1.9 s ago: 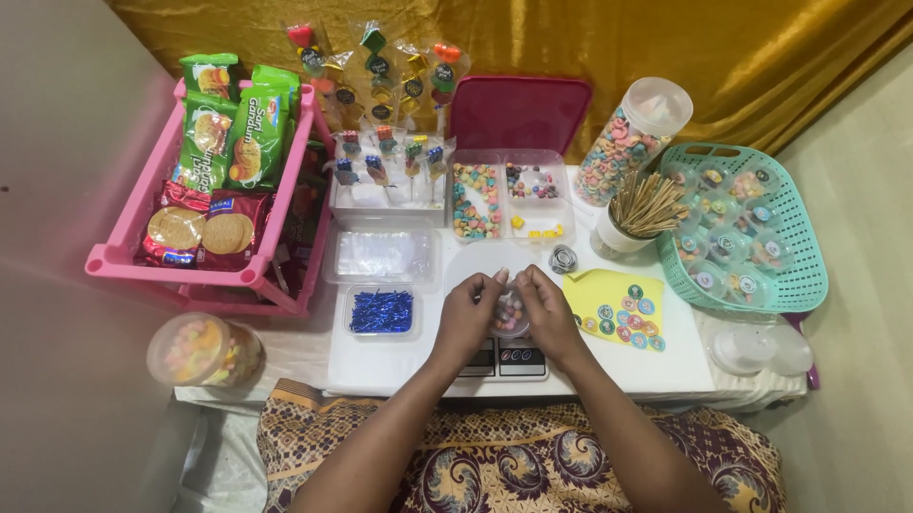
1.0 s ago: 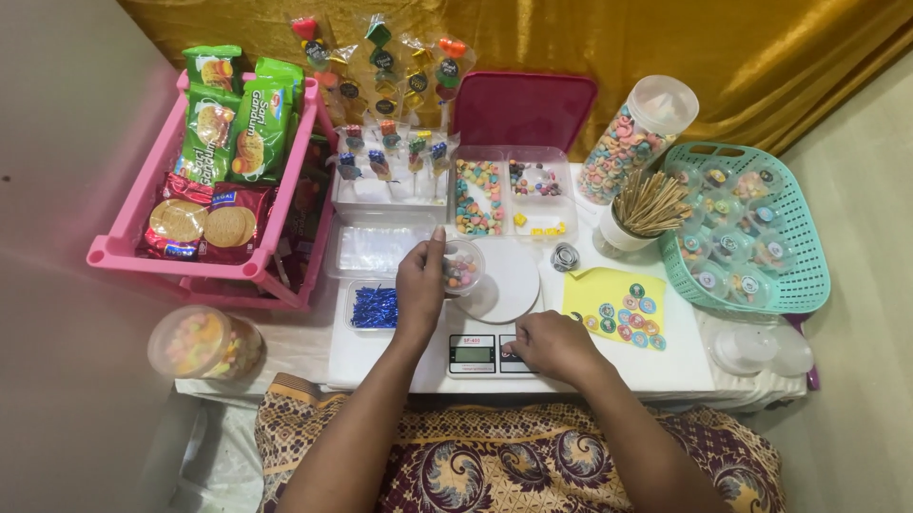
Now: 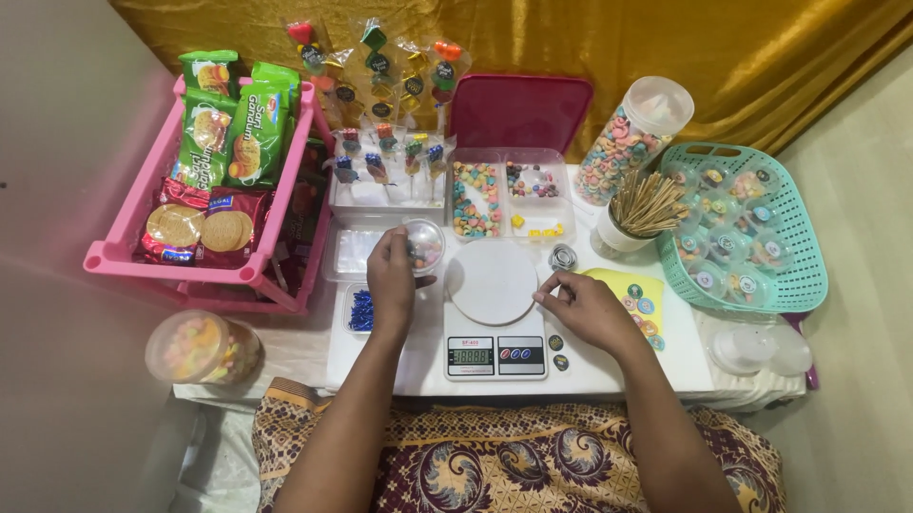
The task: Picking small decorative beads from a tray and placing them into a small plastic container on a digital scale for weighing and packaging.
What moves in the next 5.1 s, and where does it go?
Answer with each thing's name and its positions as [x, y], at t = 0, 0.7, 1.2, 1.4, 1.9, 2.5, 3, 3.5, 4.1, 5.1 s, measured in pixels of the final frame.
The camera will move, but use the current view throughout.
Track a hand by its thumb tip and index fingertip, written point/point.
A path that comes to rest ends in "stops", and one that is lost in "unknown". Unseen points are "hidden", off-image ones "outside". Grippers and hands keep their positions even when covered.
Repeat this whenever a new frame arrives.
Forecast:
small clear lidded cup of colorful beads: [422, 245] [425, 237] [502, 275] stops
left hand: [402, 228]/[416, 232] [404, 233]/[411, 228] [488, 265]/[488, 261] [457, 246]/[458, 249] [440, 241]/[447, 243] [432, 237]/[440, 237] [416, 234]/[424, 231] [418, 236]/[426, 233] [424, 238]/[433, 237] [479, 263]/[469, 247]
right hand: [547, 301]/[546, 300] [550, 288]/[548, 283] [493, 302]/[510, 251] [492, 302]/[515, 247] [486, 301]/[509, 247] [511, 292]/[528, 244] [557, 339]/[558, 343] [515, 347]/[527, 359] [518, 354]/[520, 356] [609, 303]/[601, 298]

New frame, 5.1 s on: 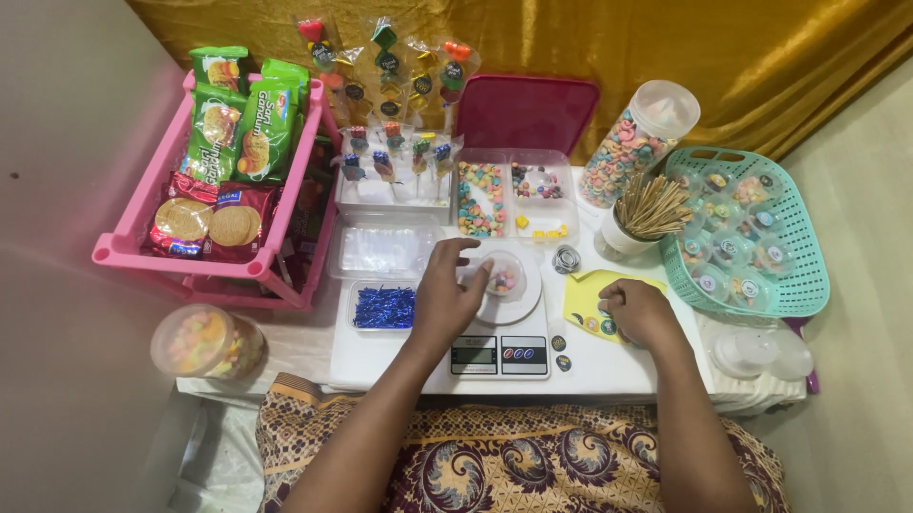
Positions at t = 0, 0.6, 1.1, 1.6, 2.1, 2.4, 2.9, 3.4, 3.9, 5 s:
small clear lidded cup of colorful beads: [501, 276] [506, 275] [519, 280] [522, 282] [523, 282] [525, 282] [524, 282] [525, 281] [524, 281] [520, 275]
round blue-gray sticker: [605, 306] [527, 279] [521, 279] [523, 281] [524, 279] [525, 279] [524, 279] [524, 280] [523, 279] [519, 273]
left hand: [487, 263]/[476, 247] [521, 291]/[501, 241] [532, 303]/[524, 249] [534, 306]/[526, 253] [532, 303]/[525, 251] [533, 303]/[524, 250] [532, 305]/[525, 250] [531, 305]/[526, 251] [529, 304]/[526, 251] [518, 279]/[513, 249]
right hand: [614, 306]/[606, 300] [536, 281]/[524, 272] [531, 281]/[527, 274] [533, 280]/[531, 272] [532, 282]/[533, 273] [533, 281]/[535, 273] [530, 283]/[533, 276] [529, 282]/[532, 279] [527, 284]/[530, 278] [526, 285]/[533, 259]

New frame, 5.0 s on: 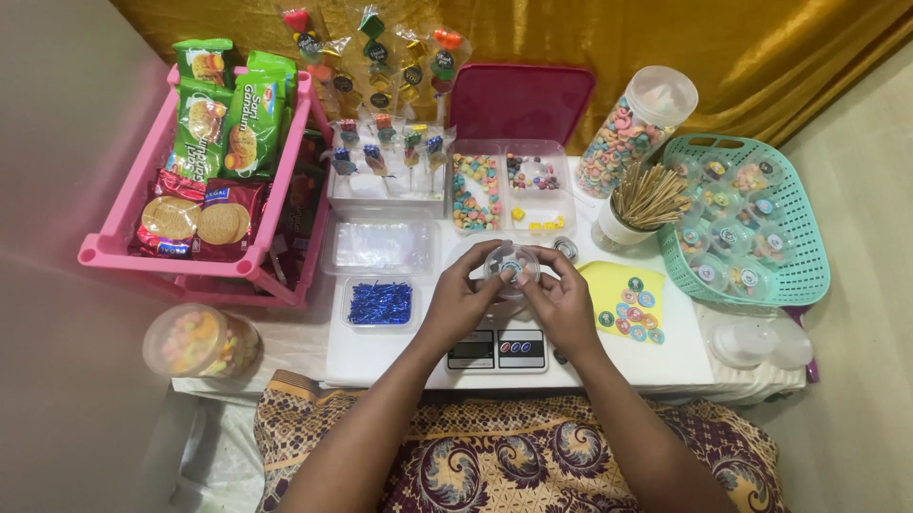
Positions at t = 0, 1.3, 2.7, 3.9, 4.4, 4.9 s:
left hand: [509, 274]/[504, 243] [509, 273]/[502, 261] stops
right hand: [518, 279]/[524, 252] [504, 296]/[518, 264] [506, 297]/[516, 268] [509, 286]/[515, 270] [520, 279]/[526, 273] [518, 283]/[523, 271]

